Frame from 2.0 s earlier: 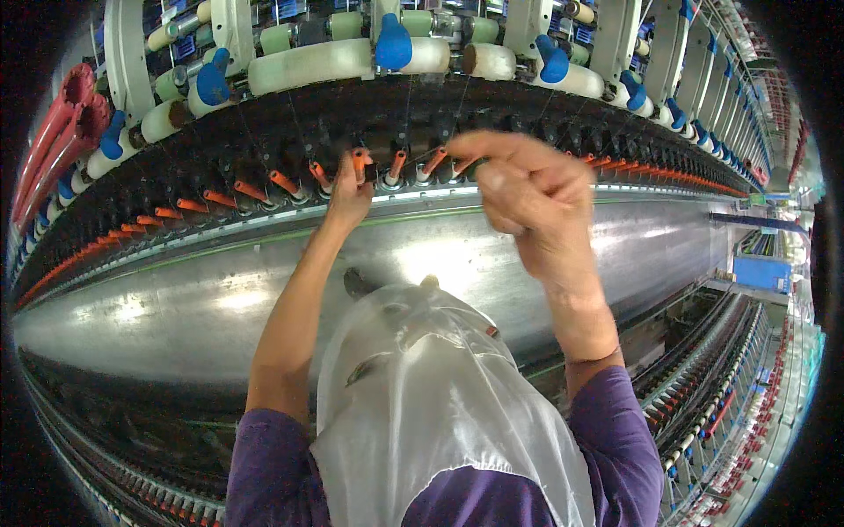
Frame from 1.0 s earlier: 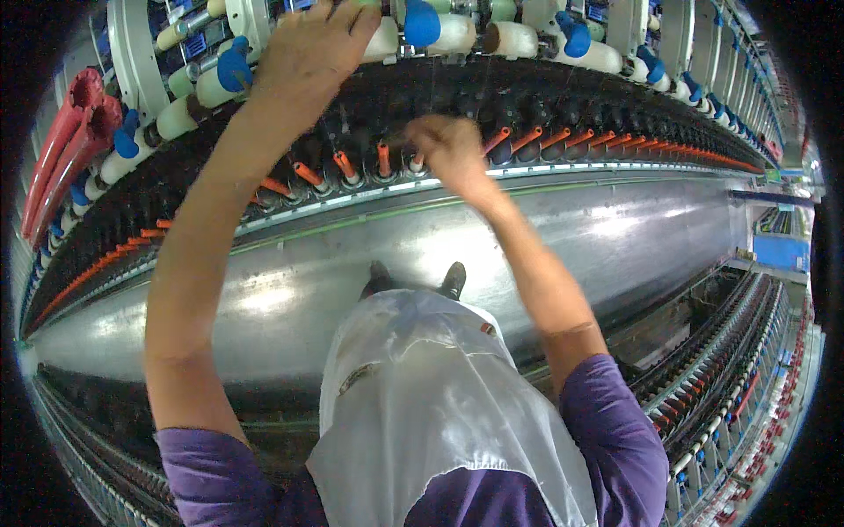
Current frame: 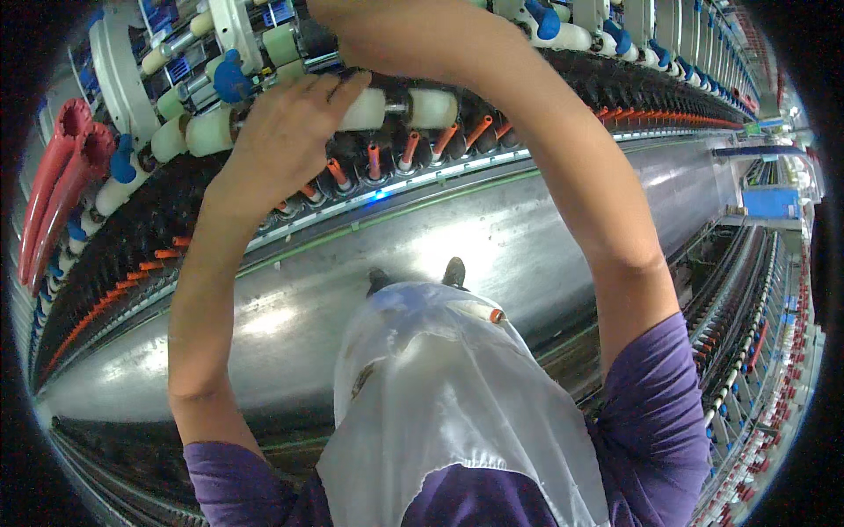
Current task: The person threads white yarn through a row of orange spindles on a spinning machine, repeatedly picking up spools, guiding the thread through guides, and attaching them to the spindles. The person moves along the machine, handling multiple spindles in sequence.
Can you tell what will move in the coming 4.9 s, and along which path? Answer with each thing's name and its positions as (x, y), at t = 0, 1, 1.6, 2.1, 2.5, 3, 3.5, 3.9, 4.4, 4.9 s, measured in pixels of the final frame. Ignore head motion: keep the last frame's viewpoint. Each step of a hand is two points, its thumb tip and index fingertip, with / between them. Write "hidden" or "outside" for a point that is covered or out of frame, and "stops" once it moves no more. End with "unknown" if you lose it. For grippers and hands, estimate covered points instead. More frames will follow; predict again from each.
white segmented clearer roller: (323, 112) (545, 32) stops
left hand: (315, 120)/(355, 77) (461, 171)/(459, 170) (471, 122)/(462, 115) (460, 81)/(454, 78) (493, 97)/(484, 95) (524, 263)/(516, 256) (515, 281)/(509, 277) (509, 279)/(503, 275) outside outside
right hand: (343, 28)/(352, 28) (595, 246)/(598, 246) (579, 232)/(575, 232) (570, 238)/(570, 241) (584, 241)/(578, 234) (637, 321)/(633, 313) (617, 303)/(615, 300) (603, 306)/(602, 303) (565, 310)/(567, 304) (517, 329)/(504, 320)

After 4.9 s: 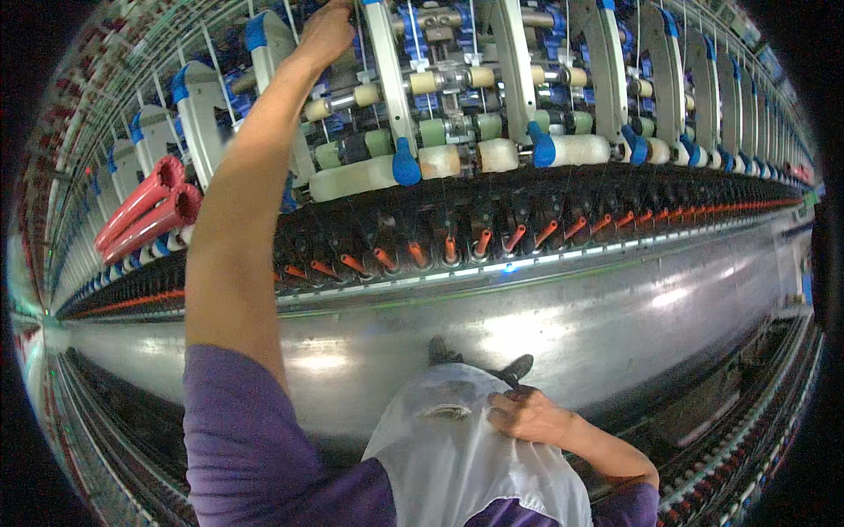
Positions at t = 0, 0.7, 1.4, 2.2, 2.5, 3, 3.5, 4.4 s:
left hand: (338, 22)/(351, 2) outside outside (540, 11)/(559, 5) (549, 284)/(576, 284) (538, 277)/(535, 272) (505, 205)/(510, 188) (484, 142)/(501, 154)
right hand: (507, 425)/(496, 414) (530, 437)/(531, 432) (574, 437)/(564, 425) (559, 230)/(545, 236) (532, 152)/(519, 158) (503, 153)/(493, 152) (537, 160)/(526, 156) (516, 155)/(510, 156)

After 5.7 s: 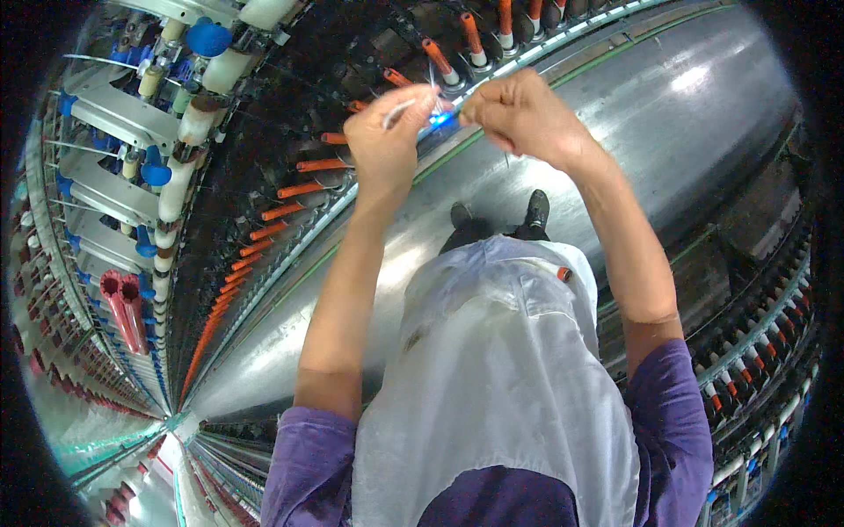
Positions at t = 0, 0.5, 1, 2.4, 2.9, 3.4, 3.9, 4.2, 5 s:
white yarn bobbin on orange tube: (551, 270) (551, 270) (551, 270) (551, 270) (551, 270) (580, 265) (559, 256) (524, 258) (405, 237)
wisp of white fiber: (433, 103) (434, 220) hidden hidden hidden hidden hidden hidden hidden
left hand: (430, 96)/(435, 91) (433, 242)/(436, 225) (401, 300)/(399, 293) (360, 206)/(355, 192) (326, 144)/(320, 143) (341, 147)/(332, 146) (333, 157)/(310, 156) (441, 222)/(448, 217) (356, 229)/(415, 223)
right hand: (466, 108)/(468, 127) (470, 96)/(466, 114) (296, 163)/(298, 175) (431, 353)/(427, 348) (498, 349)/(484, 334) (574, 271)/(590, 260) (574, 277)/(580, 259) (523, 249)/(527, 231) (402, 246)/(413, 233)

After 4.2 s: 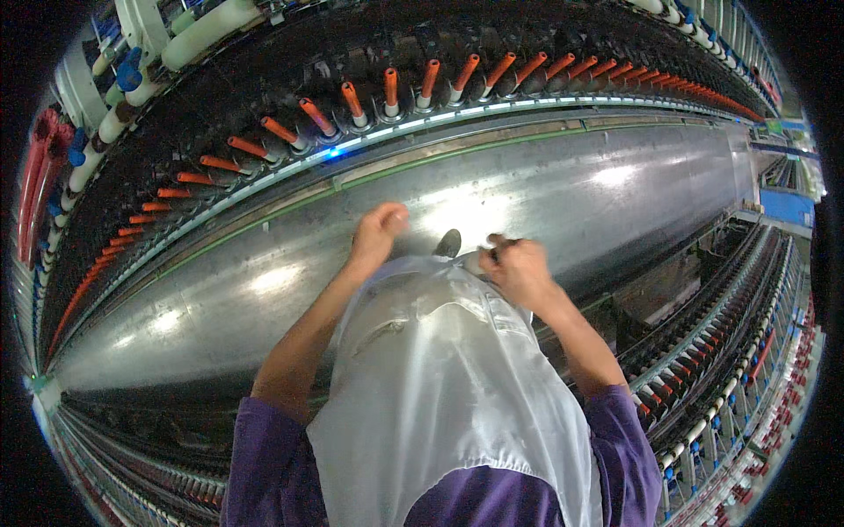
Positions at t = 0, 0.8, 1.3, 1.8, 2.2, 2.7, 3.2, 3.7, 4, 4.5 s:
white yarn bobbin on orange tube: (475, 263) (375, 212) (403, 206) (376, 191) (609, 330) (569, 278) stops
left hand: (400, 214)/(405, 212) (347, 179)/(400, 197) (403, 192)/(416, 198) (382, 198)/(376, 183) (613, 358)/(634, 331) (432, 212)/(443, 231) (309, 162)/(319, 160) (317, 152)/(329, 151) (327, 158)/(331, 154) (336, 148)/(340, 146)
right hand: (487, 250)/(491, 236) (407, 203)/(410, 199) (439, 174)/(437, 182) (573, 161)/(564, 155) (552, 110)/(544, 100) (432, 179)/(423, 179) (418, 183)/(420, 178) (375, 216)/(357, 197) (456, 141)/(450, 143) (468, 170)/(459, 169)

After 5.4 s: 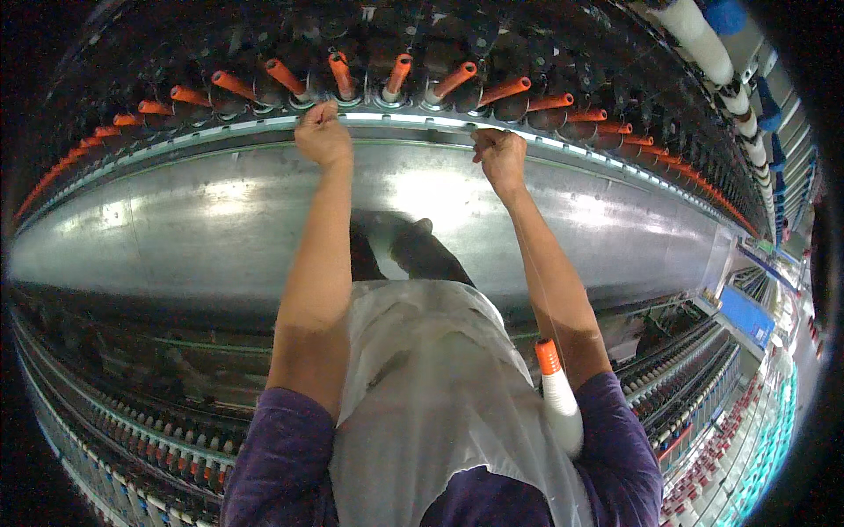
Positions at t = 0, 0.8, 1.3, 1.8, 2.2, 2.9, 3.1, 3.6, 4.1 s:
left hand: (332, 101)/(330, 104) (344, 115)/(342, 121) (353, 126)/(355, 125) (332, 105)/(327, 107) (335, 99)/(335, 103) (348, 116)/(346, 116) (335, 109)/(333, 109) (339, 93)/(351, 116) (332, 133)/(332, 111)
right hand: (482, 142)/(473, 136) (489, 177)/(483, 169) (496, 179)/(489, 174) (476, 138)/(473, 139) (485, 163)/(473, 155) (494, 164)/(487, 158) (488, 152)/(481, 146) (472, 167)/(456, 157) (346, 81)/(313, 61)

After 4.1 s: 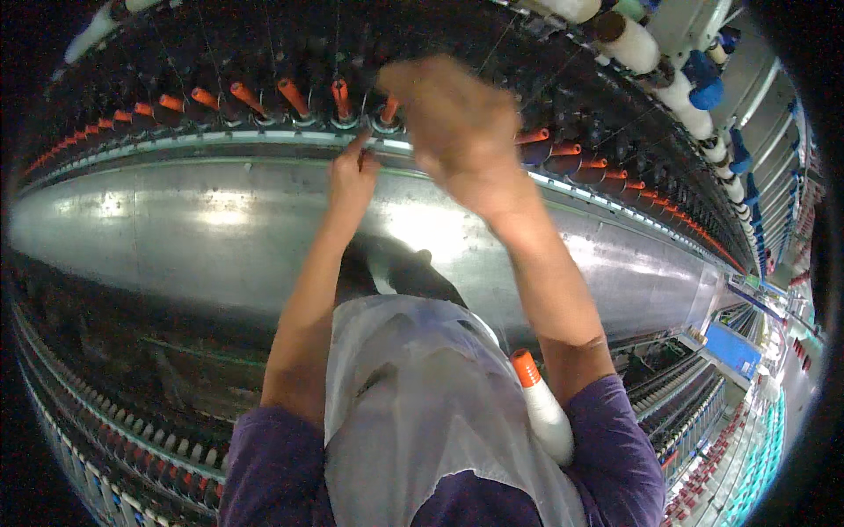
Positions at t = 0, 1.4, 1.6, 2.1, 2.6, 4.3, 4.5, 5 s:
white yarn bobbin on orange tube: (543, 407) (543, 407) (543, 407) (543, 407) (543, 407) (543, 407) (602, 438) (598, 448)
left hand: (369, 157)/(371, 136) (408, 150)/(437, 135) (399, 102)/(416, 112) (307, 197)/(331, 183) unknown
right hand: (421, 114)/(403, 92) (349, 191)/(351, 169) (398, 104)/(380, 116) (432, 64)/(419, 68) (431, 108)/(420, 105) (477, 253)/(480, 252) (450, 245)/(453, 242) (429, 267)/(443, 213)

